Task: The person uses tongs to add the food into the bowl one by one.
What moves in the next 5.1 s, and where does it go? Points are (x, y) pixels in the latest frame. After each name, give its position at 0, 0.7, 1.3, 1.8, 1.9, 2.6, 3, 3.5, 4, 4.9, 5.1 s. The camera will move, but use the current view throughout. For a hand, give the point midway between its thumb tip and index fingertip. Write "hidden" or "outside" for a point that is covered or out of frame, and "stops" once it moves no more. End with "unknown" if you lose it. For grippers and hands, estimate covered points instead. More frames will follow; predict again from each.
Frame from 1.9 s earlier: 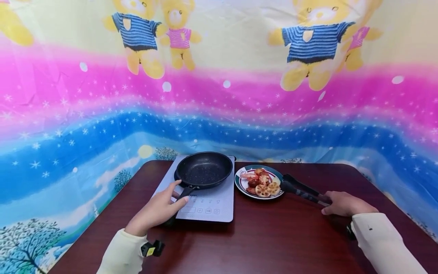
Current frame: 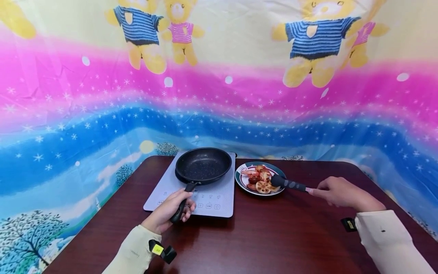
black-tipped metal tongs: (302, 187) (301, 186) (305, 188) (302, 189) (303, 189) (296, 179) (275, 171) (238, 170) (229, 168) stops
lotus root slice: (265, 176) (265, 176) (265, 176) (265, 176) (265, 176) (264, 168) (245, 159) (213, 161) (206, 165) (207, 172) (208, 173)
right hand: (316, 198) (315, 196) (318, 196) (315, 197) (316, 197) (309, 188) (288, 180) (252, 179) (240, 175) stops

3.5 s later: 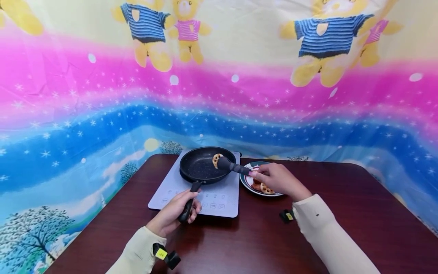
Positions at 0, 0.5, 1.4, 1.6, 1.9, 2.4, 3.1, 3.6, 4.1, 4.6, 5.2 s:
black-tipped metal tongs: (244, 170) (234, 169) (236, 167) (237, 167) (247, 166) (277, 170) (297, 184) (298, 188) (292, 189) (288, 189) (285, 187)
lotus root slice: (218, 161) (211, 165) (213, 172) stops
right hand: (258, 180) (246, 176) (245, 174) (248, 175) (261, 176) (291, 181) (314, 194) (314, 197) (308, 198) (299, 198) (297, 195)

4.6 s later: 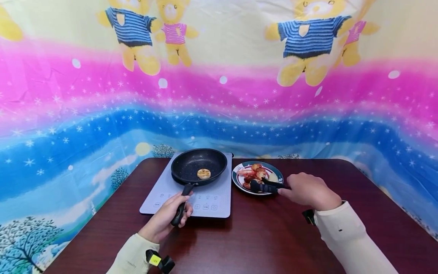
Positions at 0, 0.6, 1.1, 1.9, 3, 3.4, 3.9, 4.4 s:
black-tipped metal tongs: (276, 187) (274, 185) (277, 186) (277, 176) (244, 175) (246, 175) (267, 166) (283, 168)
lotus root slice: (256, 185) (253, 184) (252, 184) (250, 172) (219, 163) (218, 163) (211, 167) (211, 167)
right hand: (287, 195) (285, 193) (291, 193) (290, 184) (257, 186) (259, 186) (281, 177) (297, 178)

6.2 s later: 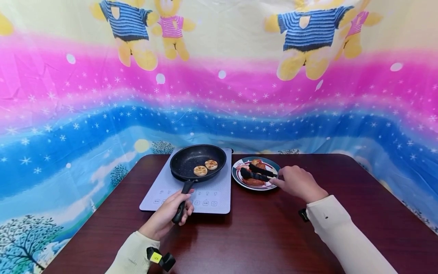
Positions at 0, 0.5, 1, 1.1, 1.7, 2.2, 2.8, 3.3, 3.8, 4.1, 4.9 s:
black-tipped metal tongs: (268, 176) (268, 174) (268, 173) (268, 173) (268, 168) (268, 167) (240, 168) (237, 172) (237, 172) (244, 164) (271, 172)
round brown mushroom: (248, 172) (247, 169) (247, 168) (247, 168) (245, 162) (246, 160) (215, 158) (211, 165) (209, 170) stops
right hand: (277, 183) (277, 183) (277, 181) (277, 181) (278, 176) (278, 174) (252, 175) (248, 180) (249, 180) (257, 172) (284, 177)

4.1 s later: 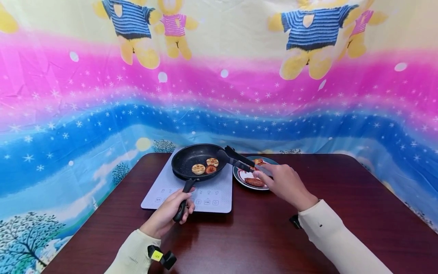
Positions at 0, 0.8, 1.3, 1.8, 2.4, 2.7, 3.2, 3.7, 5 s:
black-tipped metal tongs: (246, 164) (273, 172) (276, 179) (276, 179) (276, 178) (274, 180) stops
right hand: (259, 172) (286, 177) (288, 182) (288, 184) (288, 185) (286, 187) (283, 190) (284, 192) (286, 192)

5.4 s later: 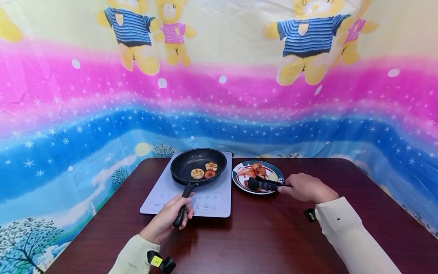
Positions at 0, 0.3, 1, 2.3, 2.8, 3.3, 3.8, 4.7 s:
brown chicken wing: (254, 184) (254, 184) (254, 184) (250, 183) (248, 183) (251, 183) (252, 181) (248, 175)

